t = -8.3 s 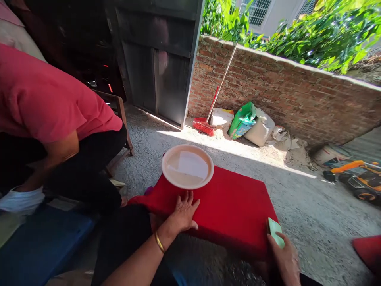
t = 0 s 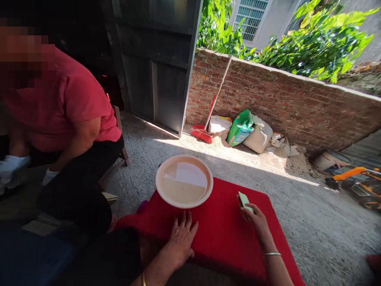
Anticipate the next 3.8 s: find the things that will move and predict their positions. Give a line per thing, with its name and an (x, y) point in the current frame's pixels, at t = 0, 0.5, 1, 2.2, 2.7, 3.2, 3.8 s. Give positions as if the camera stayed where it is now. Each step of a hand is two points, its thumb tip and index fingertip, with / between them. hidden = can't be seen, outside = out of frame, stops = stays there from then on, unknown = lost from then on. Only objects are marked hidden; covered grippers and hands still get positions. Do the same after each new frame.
light green scrub brush: (245, 203) (226, 196) (268, 200) (202, 218) (223, 220) (245, 234) (234, 238)
left hand: (193, 257)/(197, 222) (194, 258)/(197, 222) (195, 261)/(198, 225) (186, 234)/(190, 220) (180, 224)/(183, 214) (178, 221)/(183, 214) (179, 224)/(184, 213)
right hand: (243, 209)/(245, 208) (222, 203)/(225, 199) (259, 196)/(265, 199) (200, 230)/(201, 221) (218, 229)/(223, 224) (236, 236)/(242, 234) (229, 252)/(232, 242)

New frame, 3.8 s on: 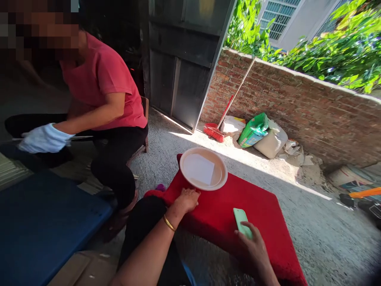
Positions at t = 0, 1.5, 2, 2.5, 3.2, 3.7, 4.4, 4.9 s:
light green scrub brush: (243, 222) hidden (224, 237) (274, 251) (219, 202) (242, 209) (274, 219) (213, 211)
left hand: (197, 204)/(200, 196) (195, 200)/(200, 197) (195, 203)/(199, 197) (195, 204)/(199, 197) (201, 200)/(205, 198) (200, 216)/(203, 202) (199, 216)/(203, 201) (218, 224)/(222, 223)

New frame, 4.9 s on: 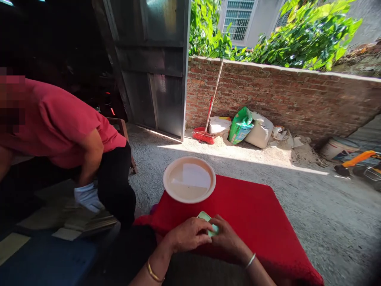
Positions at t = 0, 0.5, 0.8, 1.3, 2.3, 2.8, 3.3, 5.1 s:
light green scrub brush: (207, 223) (288, 233) (220, 242) (283, 244) (223, 254) (264, 205) (231, 196) (261, 192)
left hand: (210, 239)/(215, 236) (204, 231)/(207, 224) (202, 225)/(205, 222) (200, 223)/(202, 223) (201, 221)/(202, 222) (202, 223)/(203, 224) (203, 224)/(204, 227) (202, 229)/(205, 230)
right hand: (210, 235)/(210, 227) (271, 231)/(275, 232) (225, 256)/(223, 245) (273, 247)/(277, 246) (224, 272)/(223, 262) (255, 205)/(263, 208) (226, 202)/(228, 199) (246, 193)/(249, 193)

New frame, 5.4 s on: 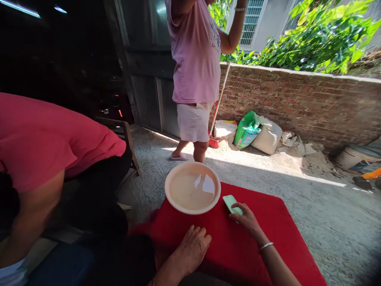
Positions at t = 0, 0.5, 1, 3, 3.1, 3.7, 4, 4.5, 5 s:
light green scrub brush: (233, 206) (222, 201) (286, 216) hidden hidden (259, 201) (257, 206) (267, 216) (223, 223)
left hand: (203, 243)/(207, 246) (203, 242)/(207, 246) (206, 266)/(208, 232) (206, 266)/(209, 233) (206, 267)/(209, 234) (205, 264)/(209, 233) (207, 264)/(208, 232) (205, 264)/(208, 233) (199, 258)/(205, 232)
right hand: (233, 212)/(234, 208) (219, 206)/(220, 202) (276, 213)/(283, 217) unknown

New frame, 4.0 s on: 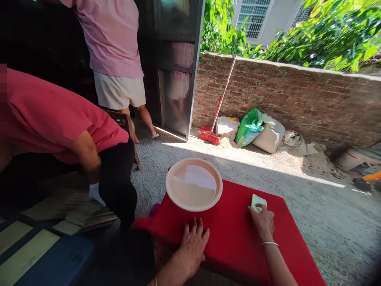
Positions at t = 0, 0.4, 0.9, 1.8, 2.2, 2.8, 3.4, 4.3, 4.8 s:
light green scrub brush: (258, 204) (268, 215) (224, 220) (208, 224) (232, 201) (250, 221) (276, 250) (320, 277) (232, 256)
left hand: (206, 259)/(208, 229) (205, 260)/(208, 230) (199, 254)/(206, 228) (193, 238)/(194, 238) (195, 243)/(194, 244) (180, 229)/(183, 223) (181, 227)/(184, 222) (180, 224)/(181, 219) (178, 221)/(179, 217)
right hand: (251, 206)/(256, 207) (262, 217)/(265, 216) (223, 230)/(223, 222) (209, 235)/(209, 227) (228, 207)/(230, 205) unknown

